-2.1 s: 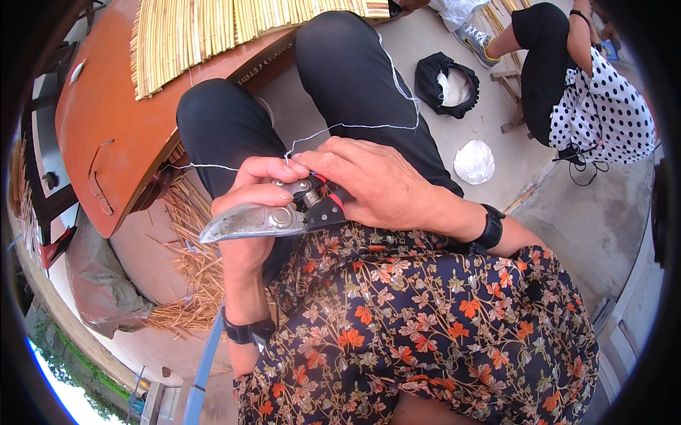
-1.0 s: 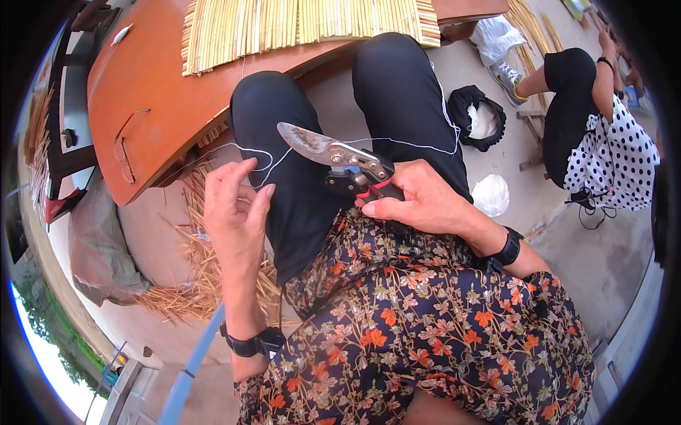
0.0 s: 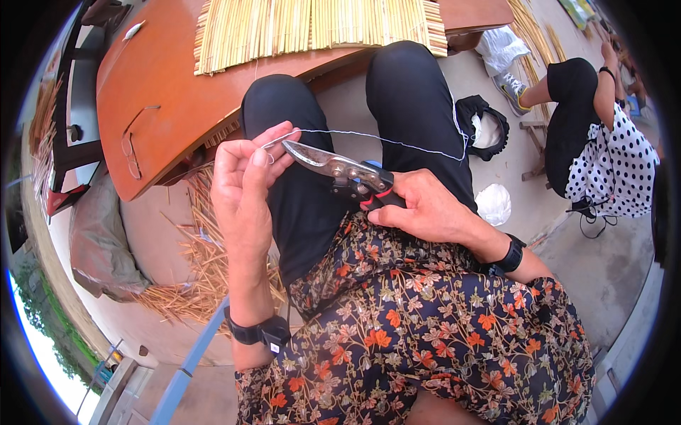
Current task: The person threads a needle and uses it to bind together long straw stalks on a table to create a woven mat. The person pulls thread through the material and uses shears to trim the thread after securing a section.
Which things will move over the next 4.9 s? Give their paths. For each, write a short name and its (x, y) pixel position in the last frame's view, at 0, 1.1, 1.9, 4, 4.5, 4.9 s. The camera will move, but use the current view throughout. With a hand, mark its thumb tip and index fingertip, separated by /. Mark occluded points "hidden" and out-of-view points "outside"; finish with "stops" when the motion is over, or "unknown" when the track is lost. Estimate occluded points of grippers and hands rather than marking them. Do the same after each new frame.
pruning shears with black and red handles: (351, 175) (358, 163) (357, 157) (336, 190) (339, 182) (341, 172)
white thread: (394, 142) (411, 144) (427, 147) stops
left hand: (261, 148)/(265, 148) (273, 141)/(276, 142) (345, 174)/(339, 150) (311, 188)/(333, 150) (319, 186)/(340, 141) (337, 203)/(339, 158)
right hand: (376, 217)/(369, 198) (378, 210)/(367, 189) (374, 208)/(355, 185) (364, 233)/(361, 201) (363, 233)/(367, 198) (364, 221)/(374, 177)

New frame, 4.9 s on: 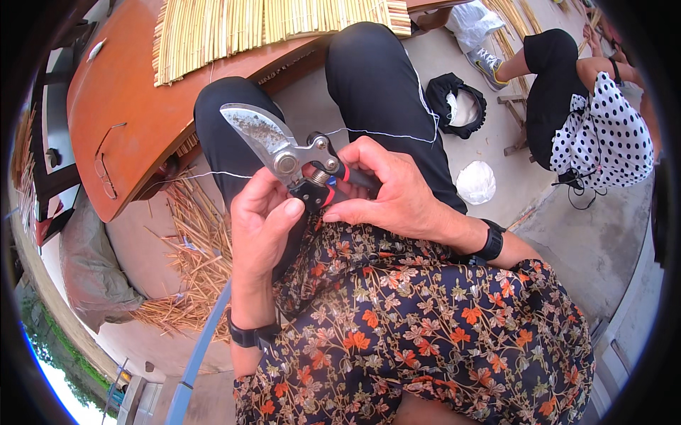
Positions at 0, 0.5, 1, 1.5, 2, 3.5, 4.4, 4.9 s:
pruning shears with black and red handles: (301, 170) (298, 166) (297, 163) (299, 175) (296, 161) (329, 155) (350, 142) (343, 145)
white thread: (388, 135) (391, 136) (390, 135) (386, 135) (390, 135) (392, 134) (409, 137) (412, 137)
left hand: (298, 203)/(298, 155) (289, 193)/(291, 149) (289, 188)/(292, 145) (292, 205)/(298, 165) (285, 190)/(289, 159) (307, 178)/(308, 166) (327, 160)/(331, 170) (321, 157)/(330, 163)
right hand: (331, 218)/(338, 170) (346, 175)/(335, 171) (339, 185)/(331, 168) (340, 191)/(328, 172) (335, 177)/(322, 163) (372, 163)/(321, 190) (363, 186)/(328, 208) (402, 124)/(318, 200)

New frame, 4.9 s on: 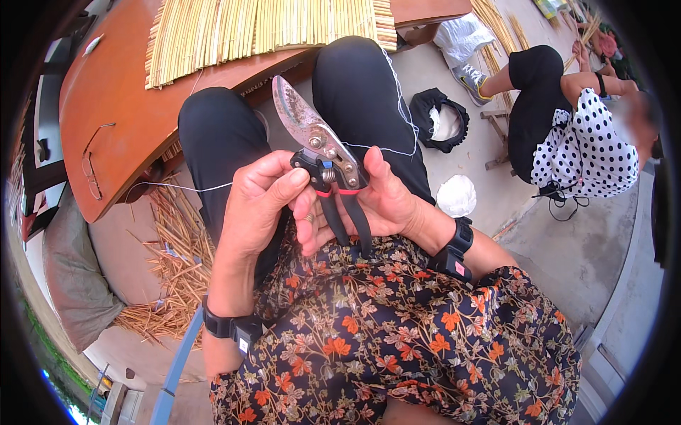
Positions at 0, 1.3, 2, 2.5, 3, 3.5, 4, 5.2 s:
pruning shears with black and red handles: (323, 157) (327, 158) (295, 170) (276, 194) (279, 189) (276, 189) (273, 191) (310, 137)
white thread: (392, 151) (389, 152) (366, 144) (342, 142) (329, 142) (329, 142) (332, 144) (376, 133)
metal sewing needle: hidden hidden hidden (190, 187) (199, 168) (200, 165) (208, 170) (211, 147)
left hand: (301, 169)/(310, 175) (295, 179)/(299, 170) (215, 225)/(205, 197) (179, 193)/(188, 200) (195, 177)/(201, 181) (199, 176)/(203, 179) (209, 181)/(213, 185) (196, 174)/(204, 179)
right hand: (382, 138)/(297, 210) (327, 204)/(310, 199) (314, 213)/(308, 197) (311, 228)/(305, 206) (311, 225)/(310, 207) (308, 223)/(309, 206) (307, 224)/(308, 206) (325, 199)/(316, 182)

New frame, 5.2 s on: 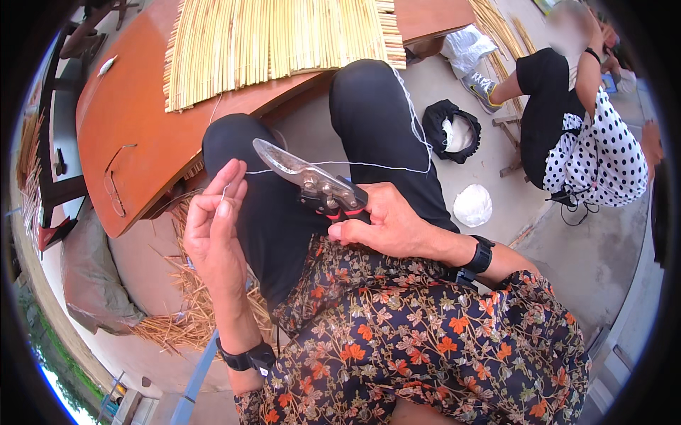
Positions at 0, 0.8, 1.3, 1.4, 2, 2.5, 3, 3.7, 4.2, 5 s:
pruning shears with black and red handles: (319, 187) (470, 29) (456, 74) (465, 51) outside (457, 7) stops
white thread: (383, 167) (371, 196) (368, 209) (364, 211) (369, 209) (368, 202) (317, 214) (365, 308) (394, 314) (382, 317)
metal sewing needle: (225, 193) hidden hidden hidden hidden (283, 202) (328, 290) hidden hidden hidden
left hand: (213, 220)/(221, 224) (232, 212)/(236, 214) (237, 220)/(238, 221) (239, 217)/(239, 218) (256, 209)/(255, 207) (282, 201)/(282, 198) (304, 343)/(296, 337) outside unknown
right hand: (339, 236)/(329, 219) (456, 47)/(457, 50) (441, 85)/(440, 88) (449, 61)/(452, 62) (442, 13)/(443, 10) (333, 152)/(311, 116) (413, 298)/(390, 308) outside outside outside

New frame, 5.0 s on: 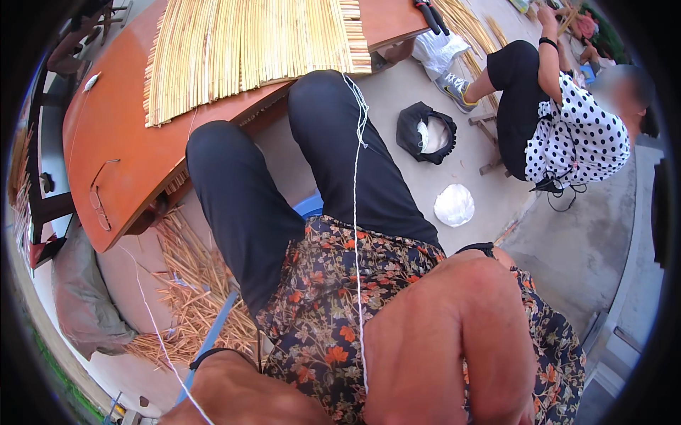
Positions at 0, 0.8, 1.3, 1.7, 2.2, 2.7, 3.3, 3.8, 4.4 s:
white thread: (355, 234) (294, 206) (296, 227) (293, 236) (298, 240) (268, 235) (293, 208) (322, 200) (297, 187)
right hand: (548, 419)/(497, 420) outside outside outside outside/(332, 408) (391, 297)/(353, 255) (369, 151)/(375, 144) (369, 199)/(378, 191) (453, 91)/(451, 93)

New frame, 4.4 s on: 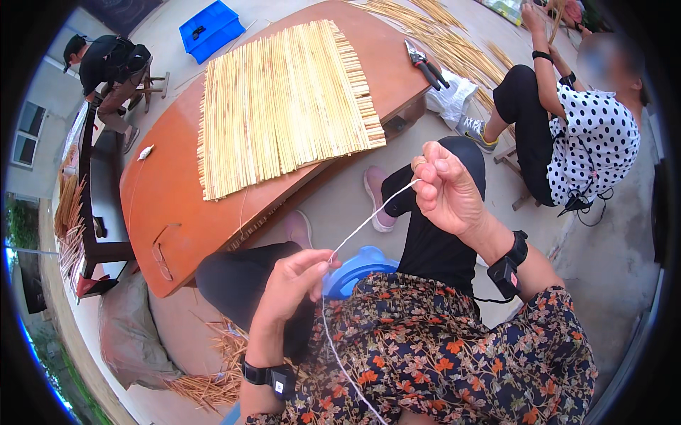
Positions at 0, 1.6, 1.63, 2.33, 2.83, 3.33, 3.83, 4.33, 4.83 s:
white thread: (334, 253) (353, 276) (354, 278) (369, 295) (358, 323) (398, 310) (372, 304) (334, 237) (336, 252)
woven straw mat: (284, 106) (276, 116) (274, 119) (266, 141) (274, 154) (267, 173) (273, 170) (276, 160) (273, 166)
left hand: (318, 259)/(322, 249) (318, 173)/(326, 174) (316, 179)/(323, 179) (293, 220)/(289, 205) (260, 252)/(262, 236) (212, 291)/(221, 272) (214, 260)/(219, 252) (276, 176)/(265, 156) (333, 131)/(309, 110)
right hand: (443, 159)/(443, 161) (393, 239)/(393, 233) (393, 240)/(393, 234) (381, 244)/(384, 233) (375, 247)/(385, 240) (382, 271)/(389, 266) (376, 245)/(380, 244) (349, 101)/(355, 106) (339, 87)/(339, 89)

